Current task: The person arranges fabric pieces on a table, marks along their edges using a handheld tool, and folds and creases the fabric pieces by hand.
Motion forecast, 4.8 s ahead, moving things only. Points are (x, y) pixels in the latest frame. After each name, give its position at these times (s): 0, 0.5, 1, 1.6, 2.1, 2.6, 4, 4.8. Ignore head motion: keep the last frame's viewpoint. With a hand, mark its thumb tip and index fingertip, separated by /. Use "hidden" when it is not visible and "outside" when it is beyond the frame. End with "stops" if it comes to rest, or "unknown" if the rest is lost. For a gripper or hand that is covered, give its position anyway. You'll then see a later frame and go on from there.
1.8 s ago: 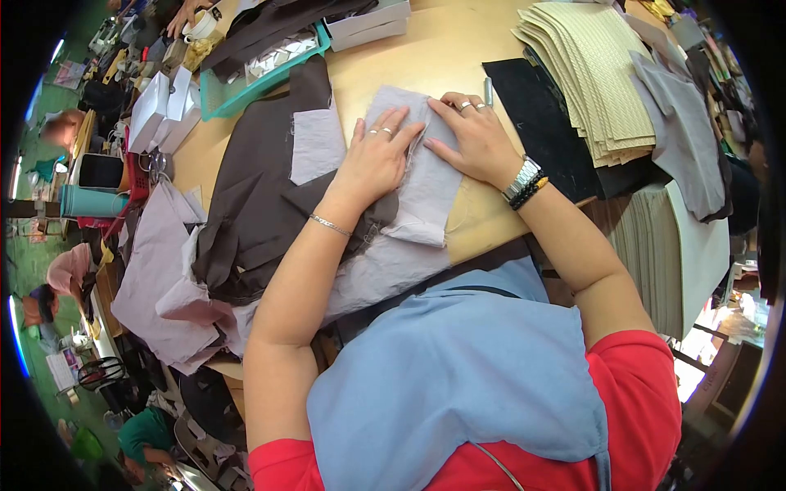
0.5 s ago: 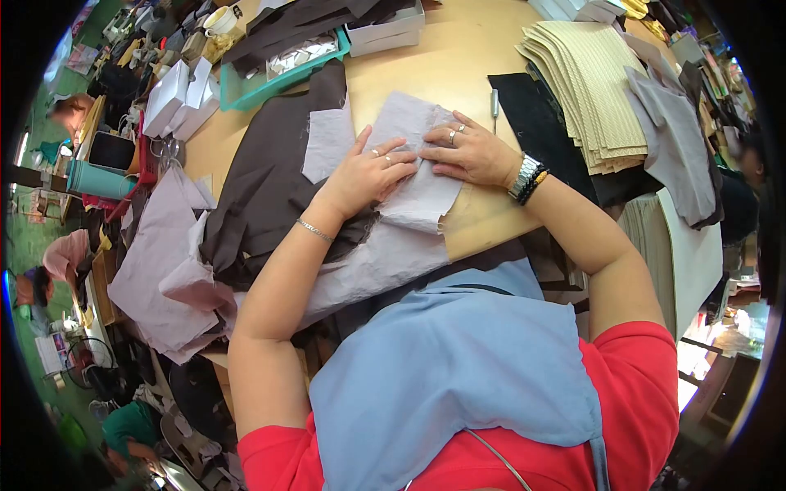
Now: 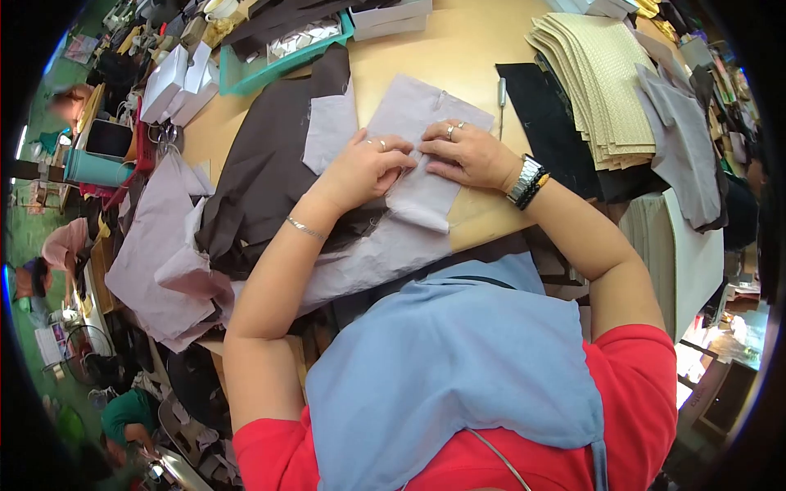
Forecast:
lilac and dark brown sewn fabric piece: (344, 190) (338, 194) (337, 197) (335, 199) stops
left hand: (395, 178)/(409, 166) (395, 212)/(392, 194) (397, 214)/(394, 199) (395, 219)/(382, 204) (395, 218)/(379, 203) (395, 217)/(378, 203) (388, 225)/(378, 187) (393, 234)/(378, 198)
right hand: (431, 171)/(424, 151) (434, 175)/(414, 168) (432, 172)/(415, 160) (431, 190)/(406, 189) (414, 197)/(402, 192) (406, 199)/(403, 187) (420, 195)/(411, 181) (421, 197)/(403, 200)

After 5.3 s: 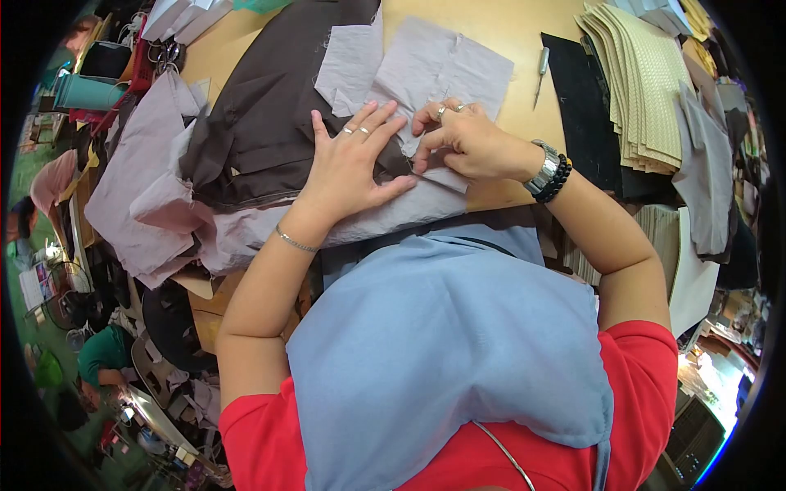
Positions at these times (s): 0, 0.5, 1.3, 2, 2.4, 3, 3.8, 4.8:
lilac and dark brown sewn fabric piece: (344, 137) (350, 136) (354, 131) (358, 132) (364, 127) (371, 127) (367, 147) (370, 153)
left hand: (410, 181)/(402, 121) (402, 185)/(410, 154) (415, 184)/(425, 158) (416, 179)/(424, 140) (416, 178)/(426, 139) (414, 179)/(427, 141) (388, 203)/(395, 189) (372, 205)/(364, 202)
right hand: (447, 151)/(423, 156) (449, 151)/(427, 139) (465, 53)/(474, 35) (484, 42)/(487, 26) (440, 170)/(437, 130) (487, 80)/(503, 46) (474, 201)/(462, 154) (446, 116)/(463, 97)

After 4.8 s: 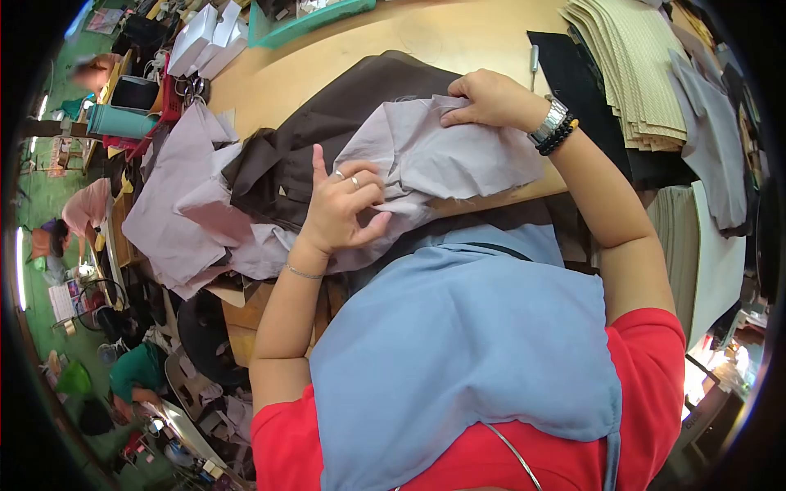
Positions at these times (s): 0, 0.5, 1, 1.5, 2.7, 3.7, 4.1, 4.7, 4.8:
lilac and dark brown sewn fabric piece: (375, 160) (379, 165) (379, 166) (384, 160) hidden (717, 136) stops
lilac and dark brown sewn fabric piece: (166, 196) (166, 196) (166, 196) (166, 196) (166, 196) (167, 218) (162, 209) (169, 158) (180, 163)
left hand: (385, 208)/(377, 206) (411, 197)/(399, 139) (410, 204)/(397, 134) (406, 199)/(369, 140) (421, 174)/(417, 144) (217, 194)/(197, 190) (162, 193)/(166, 200) (141, 152)/(153, 143) (223, 125)/(236, 122)
right hand: (446, 122)/(460, 104) (438, 198)/(429, 172) (424, 212)/(413, 162) (517, 174)/(528, 127) unknown

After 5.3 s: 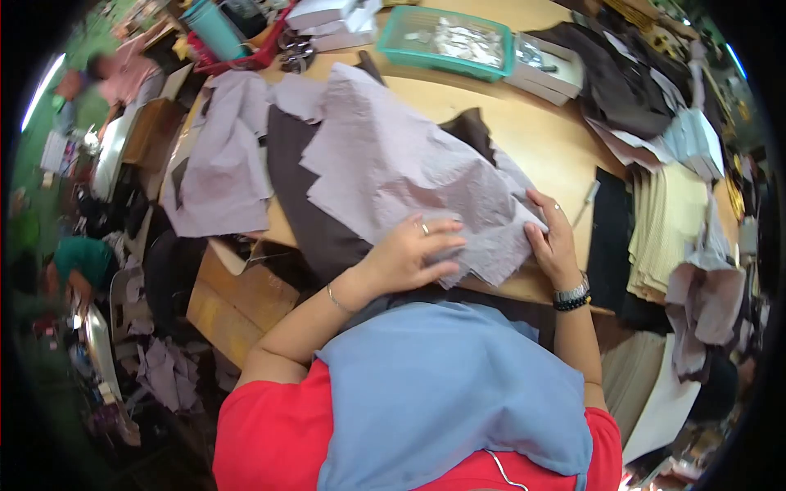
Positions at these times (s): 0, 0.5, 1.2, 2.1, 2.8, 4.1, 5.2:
lilac and dark brown sewn fabric piece: (399, 184) (485, 246) (485, 246) (485, 246) (485, 246) (485, 246) (496, 121)
lilac and dark brown sewn fabric piece: (224, 160) (210, 153) (411, 116) (418, 125) (361, 153) (259, 136) (214, 216)
awl with gray handle: (588, 200) (588, 200) (588, 200) (588, 200) (588, 200) hidden (564, 189)
left hand: (447, 263)/(452, 222) (223, 152)/(205, 149) (410, 207)/(401, 173) (529, 110)/(511, 71) (196, 153)/(170, 152) (151, 144)/(150, 134) outside
right hand: (529, 224)/(535, 194) (525, 220)/(526, 194) (572, 169)/(589, 147) (494, 219)/(501, 179) (544, 192)/(545, 171) (582, 202)/(579, 183) (585, 213)/(545, 170)

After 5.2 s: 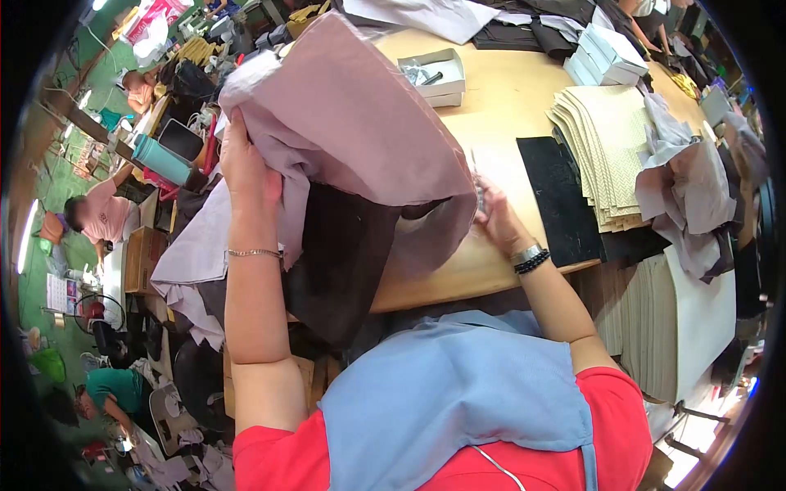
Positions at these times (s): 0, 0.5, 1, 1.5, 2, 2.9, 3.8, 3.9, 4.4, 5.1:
lilac and dark brown sewn fabric piece: (350, 166) (305, 140) (224, 96) (343, 239) (310, 242) (319, 242) (355, 227) (354, 225) (373, 201) (335, 200)
awl with gray handle: (475, 178) (500, 163) (502, 201) (502, 237) hidden hidden (485, 156) (485, 151) (489, 71) (512, 173)
left hand: (231, 110)/(247, 93) (180, 84)/(197, 73) (49, 141)/(49, 138) (250, 309)/(250, 310) (432, 260)/(421, 247) (413, 232)/(411, 240) (365, 263)/(370, 260) (366, 259)/(371, 258) (307, 250)/(317, 234) (293, 306)/(289, 290)
right hand: (497, 189)/(459, 170) (510, 157)/(507, 144) outside (496, 247)/(495, 230) (491, 197)/(496, 189) (491, 167)/(496, 157) (476, 168)/(463, 160) (471, 164)/(460, 155) (495, 102)/(495, 99) (480, 134)/(465, 130)

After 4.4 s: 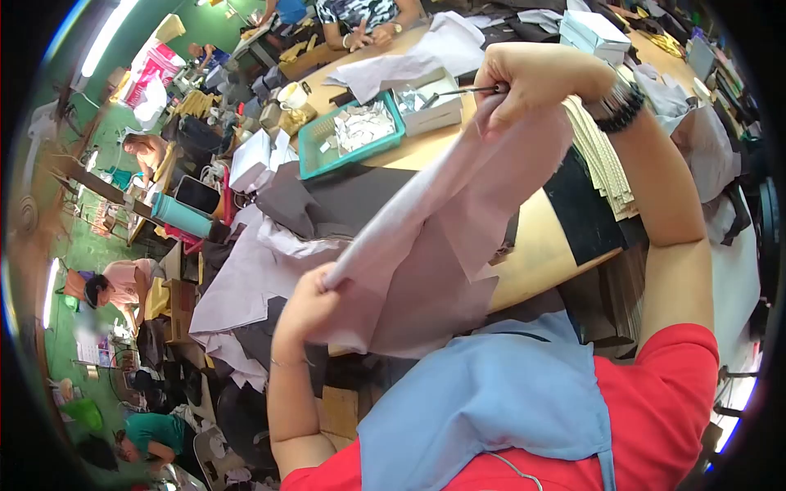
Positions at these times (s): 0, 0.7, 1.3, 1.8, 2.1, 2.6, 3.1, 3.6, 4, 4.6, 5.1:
lilac and dark brown sewn fabric piece: (393, 233) (355, 238) (386, 254) (376, 267) (383, 260) (372, 260) (363, 271) stops
awl with gray handle: (479, 90) (521, 181) (536, 226) (539, 226) (541, 223) (543, 213) (521, 176) (519, 192) (508, 196) stops
left hand: (337, 287)/(345, 271) (331, 341)/(325, 327) (464, 238)/(454, 225) (423, 253)/(411, 246) (488, 240)/(475, 205) (471, 242)/(456, 199) (470, 243)/(456, 196) (473, 241)/(463, 199) (475, 243)/(463, 214) unknown
right hand: (491, 120)/(490, 116) (484, 149)/(469, 149) (548, 216)/(530, 211) (543, 218)/(528, 213) (546, 218)/(531, 212) (537, 194)/(523, 182) (510, 184)/(503, 183) (504, 194)/(499, 186) (490, 206)/(488, 201) stops

